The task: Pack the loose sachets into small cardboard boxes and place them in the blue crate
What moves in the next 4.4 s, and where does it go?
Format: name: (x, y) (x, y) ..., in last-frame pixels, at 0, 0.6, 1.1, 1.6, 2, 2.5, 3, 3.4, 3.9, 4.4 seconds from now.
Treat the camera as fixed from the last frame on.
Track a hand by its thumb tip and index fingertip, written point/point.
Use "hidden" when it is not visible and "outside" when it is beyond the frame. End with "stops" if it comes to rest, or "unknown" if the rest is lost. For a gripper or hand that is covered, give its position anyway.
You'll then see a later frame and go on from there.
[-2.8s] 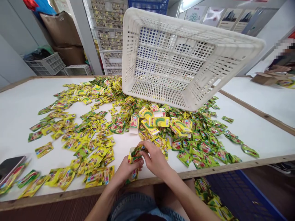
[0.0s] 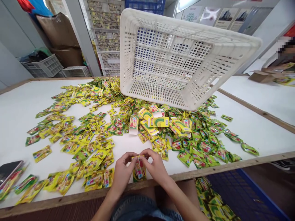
small yellow-green cardboard box: (139, 168) (171, 170) hidden hidden hidden hidden hidden hidden hidden hidden
small yellow-green cardboard box: hidden hidden (145, 118) (127, 149) (116, 153) (110, 157) (114, 167) (123, 168) (124, 168) (129, 171)
bunch of green sachets: hidden hidden hidden hidden (132, 151) (135, 146) (129, 156) (132, 148) (136, 151) (139, 151)
left hand: (138, 157)/(139, 156) (142, 152)/(146, 148) (142, 124)/(143, 121) (127, 143)/(126, 137) (118, 145)/(116, 142) (113, 149)/(111, 144) (120, 156)/(122, 153) (129, 157)/(131, 152) (128, 158)/(131, 153) (135, 160)/(136, 155)
right hand: (142, 156)/(140, 156) (176, 162)/(171, 160) (169, 152)/(166, 150) (141, 151)/(141, 142) (138, 148)/(141, 146) (137, 143)/(139, 146) (131, 153)/(134, 155) (133, 147)/(135, 151) (136, 149)/(140, 152) (138, 153)/(138, 149)

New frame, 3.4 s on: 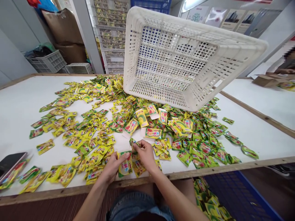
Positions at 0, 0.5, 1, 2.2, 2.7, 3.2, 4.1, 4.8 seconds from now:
small yellow-green cardboard box: (124, 164) (125, 164) (130, 167) (137, 164) (137, 164) (138, 163) (135, 167) (135, 167)
bunch of green sachets: (134, 145) (137, 148) (140, 148) (137, 152) hidden hidden hidden hidden
left hand: (130, 154)/(132, 149) (129, 154)/(132, 150) (136, 157)/(137, 152) (146, 162)/(145, 160) (146, 162)/(145, 158) (141, 159)/(136, 149) (134, 158)/(136, 157) (133, 159)/(135, 157)
right hand: (134, 144)/(136, 148) (137, 146)/(141, 149) (139, 150)/(139, 146) (137, 152)/(138, 152) (139, 155)/(141, 158) (144, 156)/(142, 154) (138, 157)/(136, 156) (138, 158)/(136, 157)

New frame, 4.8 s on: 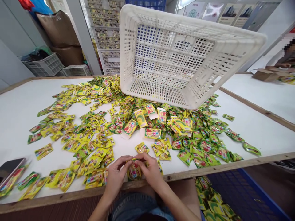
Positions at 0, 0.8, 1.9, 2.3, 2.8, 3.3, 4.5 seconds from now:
small yellow-green cardboard box: (134, 169) (153, 165) (195, 169) hidden hidden hidden hidden
small yellow-green cardboard box: (152, 133) (152, 133) (152, 133) (150, 136) (125, 157) (127, 165) (128, 169)
bunch of green sachets: hidden hidden hidden hidden hidden (154, 135) (140, 147)
left hand: (132, 162)/(134, 159) (149, 161)/(148, 150) (197, 184)/(193, 164) (150, 138)/(149, 133) (128, 155)/(125, 150) (132, 153)/(133, 150) (134, 157)/(137, 154)
right hand: (137, 160)/(135, 160) (158, 160)/(159, 151) (203, 170)/(211, 165) (221, 169)/(220, 165) (158, 132)/(157, 128) (157, 133)/(155, 133) (140, 150)/(142, 145)

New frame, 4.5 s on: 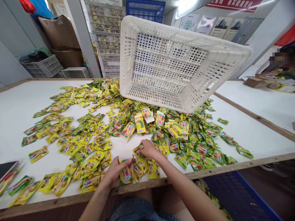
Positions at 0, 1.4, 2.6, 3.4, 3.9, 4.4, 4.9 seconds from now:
small yellow-green cardboard box: (126, 171) (129, 169) (129, 170) (130, 172) (134, 173) hidden hidden
small yellow-green cardboard box: (129, 130) (129, 130) (129, 130) (129, 130) (129, 130) (130, 129) (124, 143)
bunch of green sachets: (138, 150) (130, 154) hidden hidden hidden hidden hidden
left hand: (132, 159)/(135, 156) (137, 165)/(137, 162) (128, 160)/(126, 152) (129, 164)/(130, 159) (133, 169)/(134, 165) (132, 133)/(125, 125) (117, 141)/(116, 141)
right hand: (138, 153)/(140, 147) (129, 157)/(128, 153) (135, 157)/(132, 151) (133, 163)/(131, 162) (137, 167)/(132, 165) (206, 178)/(202, 175) (155, 137)/(158, 134)

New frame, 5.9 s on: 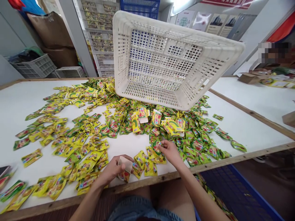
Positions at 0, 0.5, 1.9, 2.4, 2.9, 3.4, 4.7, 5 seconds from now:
small yellow-green cardboard box: (124, 169) (125, 167) (133, 164) (133, 168) (129, 166) (126, 167) stops
bunch of green sachets: (158, 147) (160, 145) (148, 150) (133, 158) (129, 154) (126, 157) hidden hidden
left hand: (126, 165)/(133, 162) (133, 167)/(133, 164) (140, 157)/(141, 152) (141, 166)/(139, 162) (140, 162)/(138, 161) (138, 164)/(137, 164) (129, 164)/(130, 155) (127, 161)/(119, 151)
right hand: (156, 145)/(159, 146) (158, 144)/(160, 140) (149, 148)/(149, 146) (139, 157)/(132, 157) (134, 153)/(133, 152) (130, 154)/(131, 154) (125, 163)/(121, 158) (132, 158)/(131, 155)

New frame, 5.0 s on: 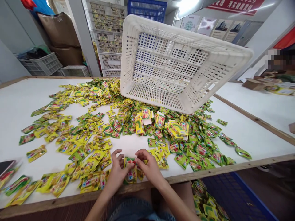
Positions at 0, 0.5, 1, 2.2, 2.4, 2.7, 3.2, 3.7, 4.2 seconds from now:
left hand: (132, 161)/(124, 151) (130, 164)/(130, 162) (130, 163)/(130, 161) (129, 162)/(130, 158) (128, 162)/(129, 162) (128, 159)/(128, 159) (127, 164)/(122, 157) (128, 163)/(124, 160) (128, 163)/(123, 163)
right hand: (137, 159)/(136, 156) (136, 159)/(133, 161) (134, 162)/(132, 161) (137, 162)/(135, 158) (137, 161)/(135, 160) (133, 159)/(131, 160) (135, 159)/(133, 159) (135, 158)/(133, 161) (132, 159)/(125, 162)

